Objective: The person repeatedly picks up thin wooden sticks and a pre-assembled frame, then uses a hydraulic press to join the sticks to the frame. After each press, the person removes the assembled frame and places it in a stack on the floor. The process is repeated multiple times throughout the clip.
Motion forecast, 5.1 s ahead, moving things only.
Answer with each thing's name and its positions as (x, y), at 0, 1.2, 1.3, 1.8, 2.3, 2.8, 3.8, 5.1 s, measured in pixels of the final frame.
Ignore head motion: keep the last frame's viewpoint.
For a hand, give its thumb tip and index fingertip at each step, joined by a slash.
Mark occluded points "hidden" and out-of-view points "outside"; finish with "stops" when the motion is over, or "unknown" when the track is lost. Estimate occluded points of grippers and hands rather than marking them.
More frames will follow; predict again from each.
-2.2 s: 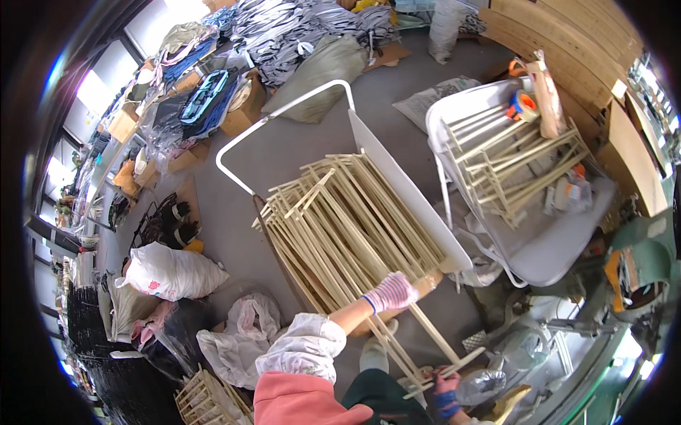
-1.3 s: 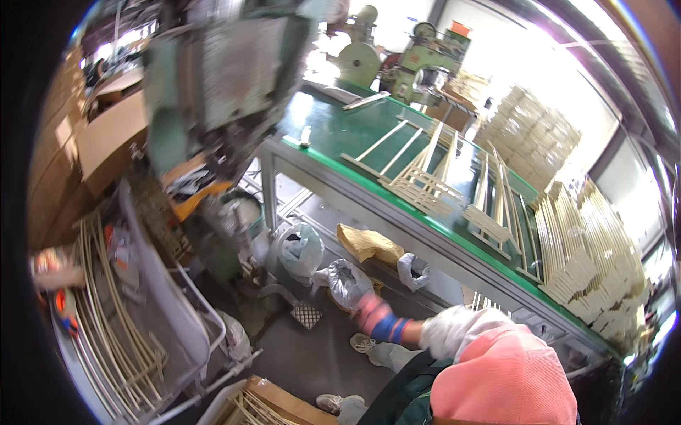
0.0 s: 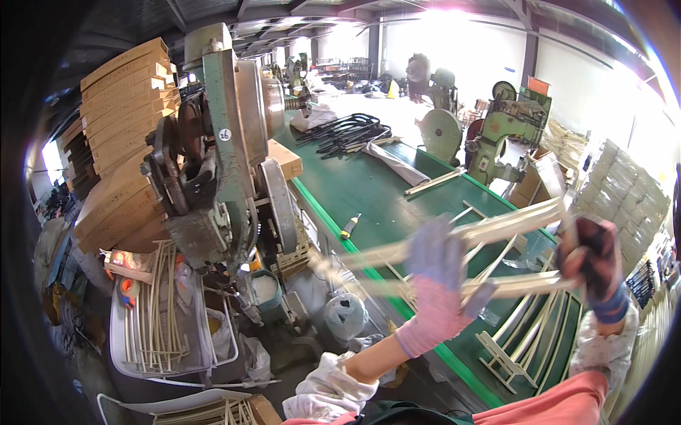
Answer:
cream ladder-like frame: (458, 236) (223, 354) (220, 352) (217, 330) (233, 323) (232, 318) (207, 361) (226, 401)
cream ladder-like frame: (479, 287) (270, 314) (270, 312) (246, 324) (245, 318) (246, 318) (257, 332) (244, 315)
left hand: (494, 281)/(458, 225) (229, 327)/(230, 327) (227, 327)/(228, 325) (236, 307)/(239, 310) (243, 304)/(245, 306) (238, 302)/(243, 306) (194, 330)/(202, 333) outside
right hand: (576, 249)/(569, 230) (284, 315)/(288, 321) (283, 314)/(286, 319) (273, 351)/(261, 349) (280, 307)/(278, 305) (268, 307)/(265, 304) (237, 299)/(233, 300) (269, 376)/(267, 375)

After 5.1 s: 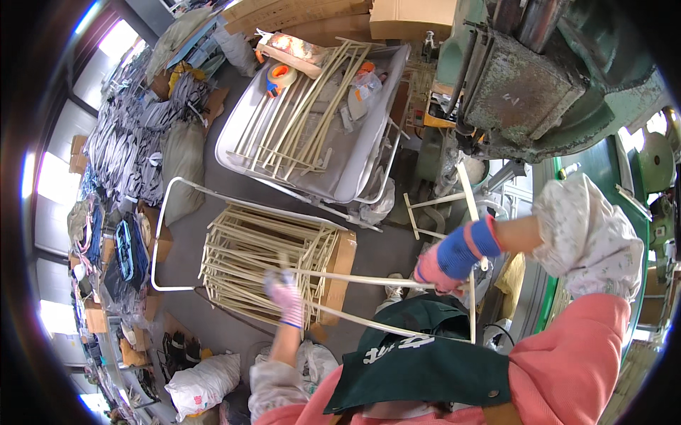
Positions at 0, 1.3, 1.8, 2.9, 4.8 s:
cream ladder-like frame: (372, 297) (434, 197) (428, 197) (419, 194) (407, 252)
cream ladder-like frame: (466, 202) (480, 197) (479, 198) (479, 212) (414, 214)
left hand: (285, 274)/(282, 274) (435, 208)/(434, 220) (429, 204)/(428, 215) (430, 187)/(430, 200) (266, 249)/(260, 249)
right hand: (444, 292)/(437, 285) (485, 205)/(475, 185) (486, 208)/(476, 183) (475, 204)/(464, 178) (543, 225)/(539, 215)

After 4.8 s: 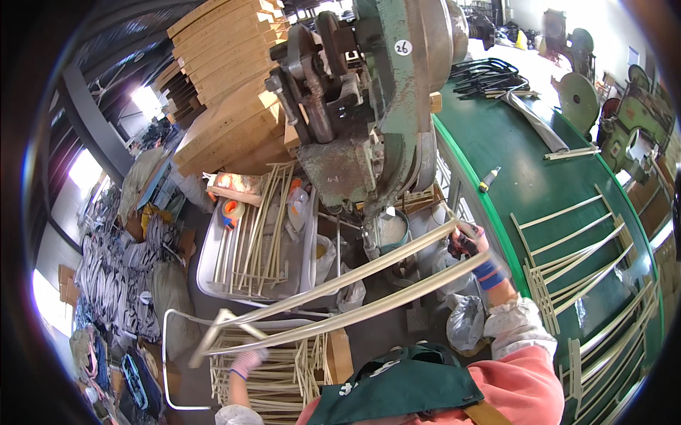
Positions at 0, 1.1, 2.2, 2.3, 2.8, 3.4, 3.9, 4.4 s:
cream ladder-like frame: (351, 311) (369, 278) (362, 285) (363, 286) (362, 281) (354, 280) (344, 276) (346, 283)
cream ladder-like frame: (340, 282) (392, 253) (392, 270) (393, 269) (400, 275) (402, 270) (393, 270) (398, 279)
left hand: (256, 349)/(252, 351) (371, 234)/(370, 243) (363, 253)/(366, 248) (362, 253)/(362, 240) (363, 248)/(364, 238) (363, 242)/(366, 234) (362, 243)/(367, 238) (367, 244)/(370, 233)
right hand: (455, 239)/(449, 234) (391, 248)/(384, 242) (396, 233)/(394, 231) (397, 233)/(393, 232) (377, 240)/(376, 238) (374, 236)/(373, 247) (371, 237)/(371, 241) (382, 250)/(380, 236)

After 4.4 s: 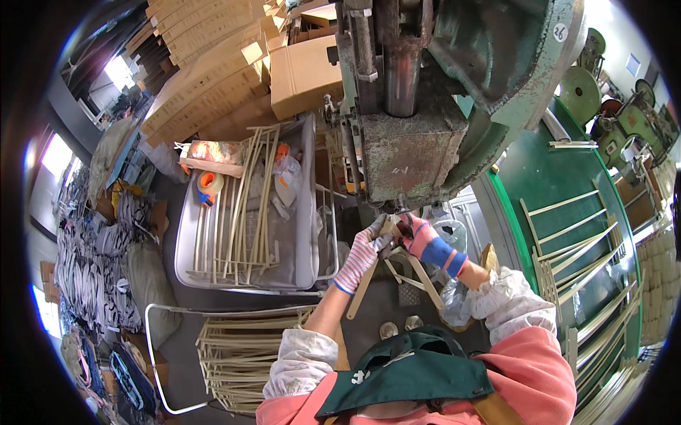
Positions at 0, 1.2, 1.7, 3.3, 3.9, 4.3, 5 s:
cream ladder-like frame: (365, 278) (358, 250) (352, 298) (251, 352) (251, 334) hidden hidden
cream ladder-like frame: (419, 270) (427, 233) (433, 277) (254, 346) (257, 329) hidden hidden
cream ladder-like frame: hidden hidden hidden hidden hidden (569, 270) (667, 249)
cream ladder-like frame: hidden hidden hidden hidden hidden (575, 283) (656, 268)
left hand: (390, 233)/(391, 218) (352, 260)/(352, 273) (332, 321)/(318, 310) (266, 334)/(264, 332) (274, 328)/(267, 329) (303, 319)/(295, 311) (545, 312)/(554, 300)
right hand: (400, 237)/(398, 221) (438, 237)/(435, 241) (460, 284)/(463, 268) (303, 353)/(305, 358) (298, 332)/(298, 328) (523, 311)/(533, 307) (665, 297)/(668, 292)

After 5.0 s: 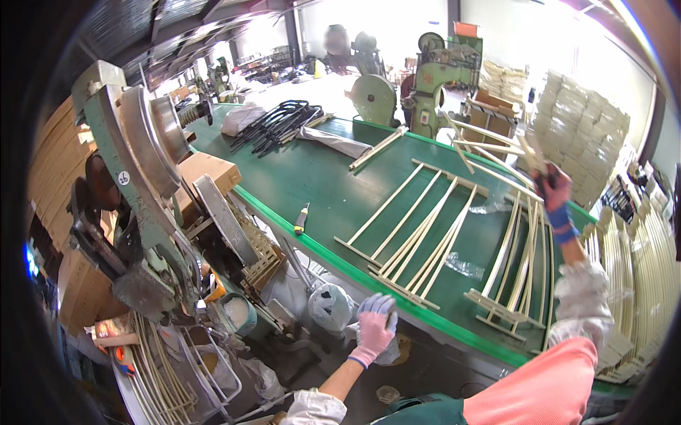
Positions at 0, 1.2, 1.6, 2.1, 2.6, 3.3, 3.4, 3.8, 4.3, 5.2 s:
cream ladder-like frame: (490, 143) (251, 386) (227, 386) (234, 367) (239, 375) (244, 378) (243, 378) outside outside (220, 409)
cream ladder-like frame: (495, 170) (252, 355) (258, 351) (260, 351) (252, 353) (266, 349) (262, 348) (266, 334) (256, 326) (256, 326)
left hand: (396, 313)/(393, 299) (218, 379)/(231, 379) (212, 345)/(218, 346) (220, 331)/(222, 330) (222, 336)/(225, 337) (225, 342)/(229, 349) (223, 343)/(227, 351) (174, 395)/(185, 395) unknown
right hand: (538, 173)/(538, 167) (252, 360)/(254, 360) (268, 368)/(258, 367) (271, 366)/(263, 368) (243, 320)/(240, 318) (228, 324)/(220, 321) (226, 324)/(218, 323) (221, 328)/(218, 328) (275, 378)/(279, 380) (243, 348)/(234, 341)

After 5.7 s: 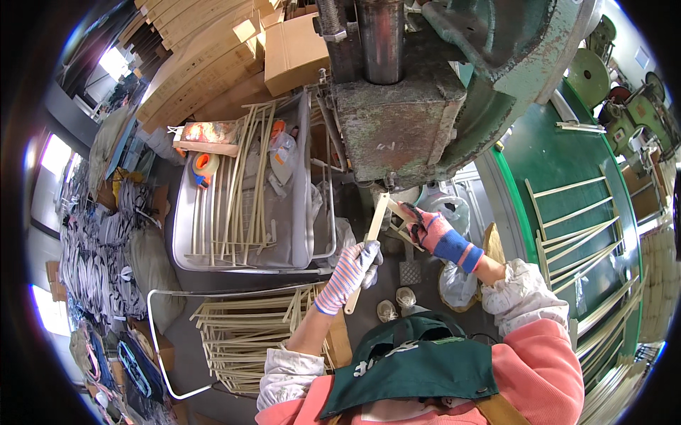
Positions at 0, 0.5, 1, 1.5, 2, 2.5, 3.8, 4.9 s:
cream ladder-like frame: (367, 250) (361, 241) (360, 241) (361, 228) (353, 228) (292, 313) (382, 255) (367, 257)
cream ladder-like frame: (415, 225) (424, 233) (422, 234) (420, 222) (415, 223) (293, 264) (420, 224) (415, 238)
left hand: (375, 243)/(378, 262) (368, 241)/(369, 257) (362, 242)/(368, 251) (357, 238)/(360, 246) (358, 241)/(350, 240) (144, 260)/(145, 260) (390, 207)/(388, 219) (385, 206)/(385, 211)
right hand: (412, 223)/(398, 200) (415, 227)/(398, 204) (413, 230)/(399, 202) (429, 226)/(421, 225) (422, 234)/(413, 231) (466, 239)/(462, 232) (420, 222)/(411, 211) (385, 197)/(387, 199)

